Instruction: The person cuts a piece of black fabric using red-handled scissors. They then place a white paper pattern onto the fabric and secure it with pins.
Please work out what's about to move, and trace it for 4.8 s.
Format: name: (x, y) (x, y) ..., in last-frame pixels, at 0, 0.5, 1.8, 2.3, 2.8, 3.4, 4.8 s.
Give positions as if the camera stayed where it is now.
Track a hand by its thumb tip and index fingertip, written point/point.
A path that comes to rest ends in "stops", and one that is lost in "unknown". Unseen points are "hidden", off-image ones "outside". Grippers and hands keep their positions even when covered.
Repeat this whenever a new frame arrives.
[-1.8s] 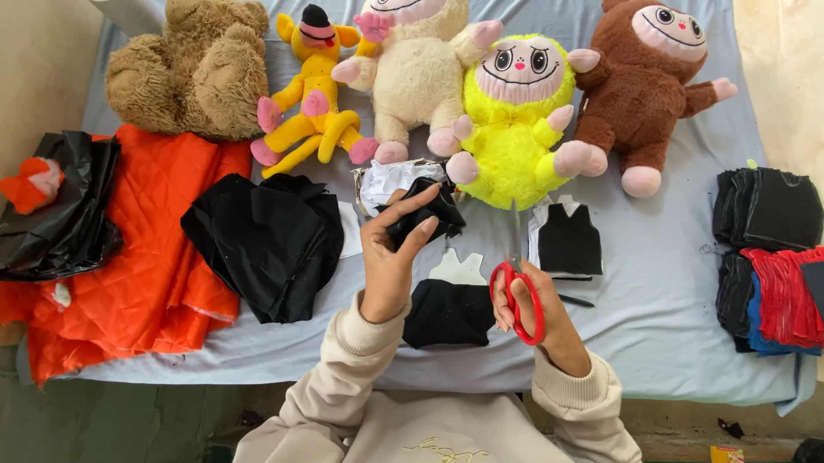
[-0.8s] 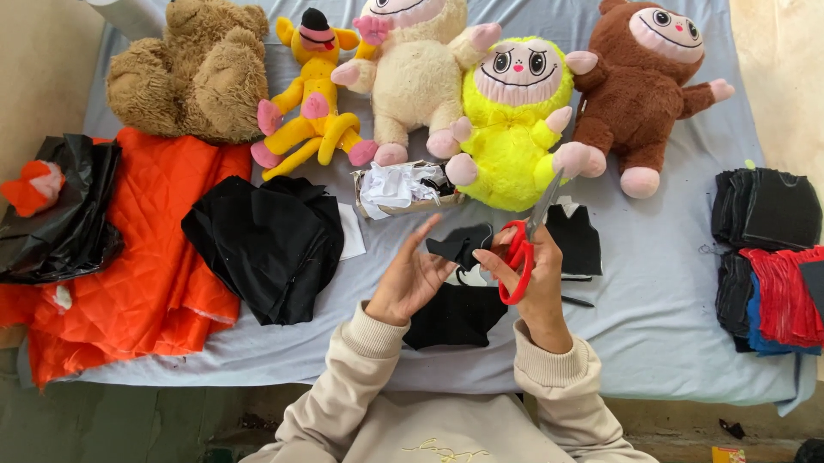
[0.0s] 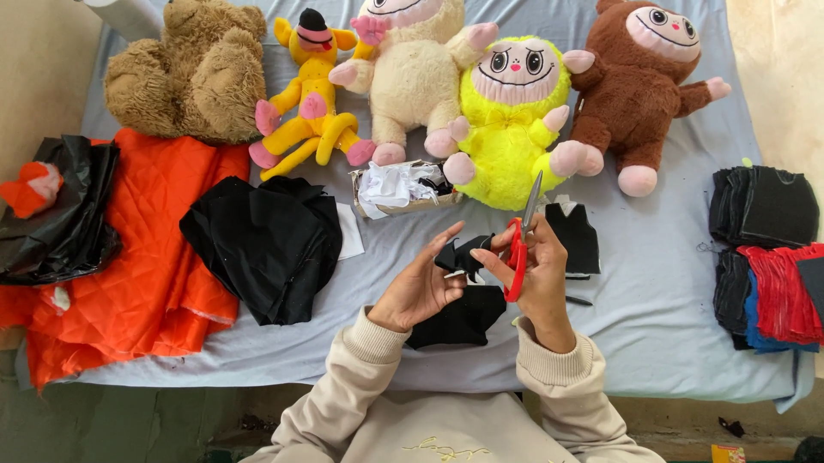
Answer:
red-handled scissors: (521, 239) (522, 239) (487, 294) (491, 295) (505, 291) (502, 282) (501, 283)
small black fabric piece with chalk outline: (463, 255) (458, 238) (439, 208) (433, 206) (448, 222) (444, 221) (442, 214)
left hand: (442, 241)/(459, 222) (419, 231)/(424, 200) (466, 229)/(447, 186) (467, 231)/(443, 187) (477, 245)/(447, 197) (477, 244)/(444, 191) (470, 238)/(438, 186)
right hand: (479, 254)/(504, 236) (479, 251)/(504, 234) (493, 314)/(461, 310) (498, 316)/(466, 314) (505, 304)/(473, 303) (493, 299)/(473, 295) (493, 303)/(478, 293)

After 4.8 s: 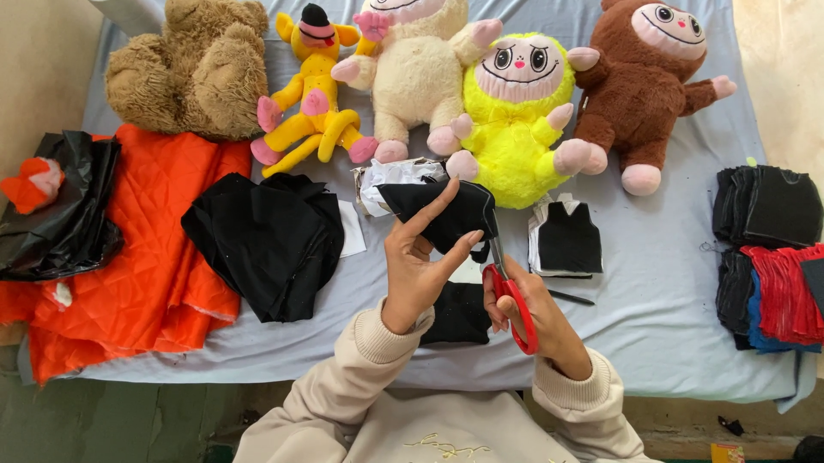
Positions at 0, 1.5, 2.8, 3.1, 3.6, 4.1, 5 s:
left hand: (473, 238)/(441, 184) (469, 232)/(441, 176) (476, 233)/(451, 175) (476, 236)/(451, 177) (476, 236)/(448, 178) (478, 238)/(449, 177) (488, 249)/(463, 187)

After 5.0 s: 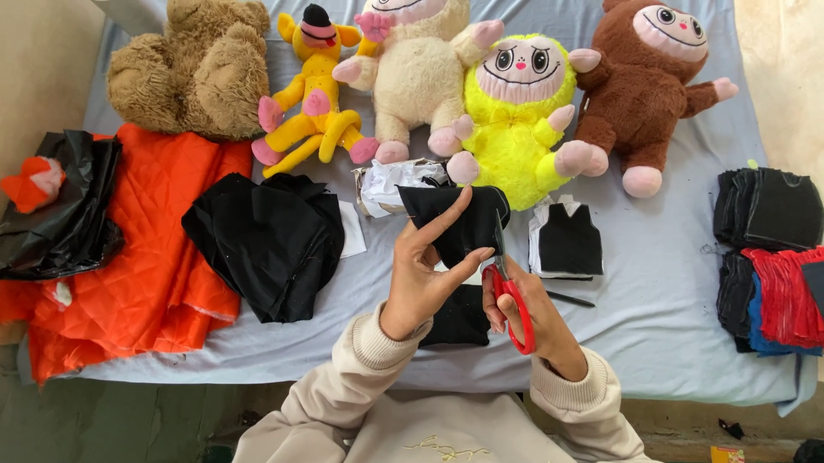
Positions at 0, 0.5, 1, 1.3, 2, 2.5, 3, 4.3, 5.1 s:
left hand: (490, 250)/(465, 187) (493, 251)/(460, 187) (486, 245)/(456, 193) (481, 244)/(452, 197) (482, 243)/(454, 197) (482, 246)/(454, 198) (482, 244)/(448, 198) (483, 249)/(442, 202) (481, 252)/(440, 207)

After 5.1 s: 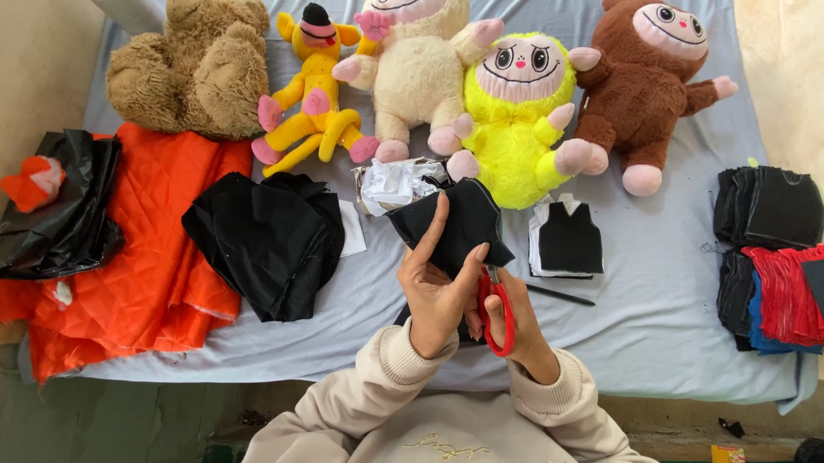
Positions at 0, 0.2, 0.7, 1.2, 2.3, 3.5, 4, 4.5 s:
red-handled scissors: (493, 287) (493, 286) (494, 284) (511, 282) (508, 281) stops
left hand: (482, 249)/(440, 205) (483, 246)/(441, 200) (483, 253)/(443, 211) (491, 249)/(452, 194) (486, 248)/(453, 197) (479, 239)/(469, 201) (474, 238)/(465, 199) (475, 237)/(463, 195)
right hand: (490, 301)/(470, 299) (492, 301)/(473, 299) (491, 301)/(473, 297) (508, 304)/(473, 280) (505, 297)/(473, 289) (496, 300)/(475, 296) stops

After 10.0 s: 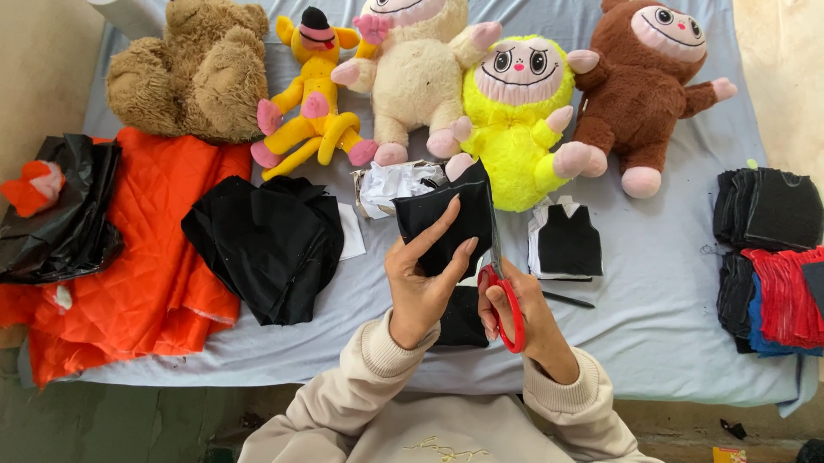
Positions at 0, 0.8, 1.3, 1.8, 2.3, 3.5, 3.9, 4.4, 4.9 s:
red-handled scissors: (500, 282) (504, 281) (505, 280) (508, 280) (508, 280) (509, 280) (508, 280) (507, 281) (529, 245)
small black fabric piece with chalk outline: (445, 221) (453, 222) (454, 228) (460, 233) (460, 231) (460, 234) (458, 234) (431, 235) (454, 269)
left hand: (474, 242)/(456, 203) (480, 244)/(464, 202) (480, 252)/(467, 207) (485, 257)/(470, 210) (485, 256)/(469, 207) (485, 259)/(469, 210) (484, 258)/(469, 208) (445, 249)/(439, 211) (462, 254)/(468, 210)
right hand: (488, 288)/(477, 299) (493, 291)/(475, 291) (496, 294)/(476, 289) (499, 292)/(476, 286) (500, 290)/(476, 287) (499, 286)/(480, 291) (497, 284)/(481, 292) (503, 283)/(488, 296) (484, 261)/(502, 250)

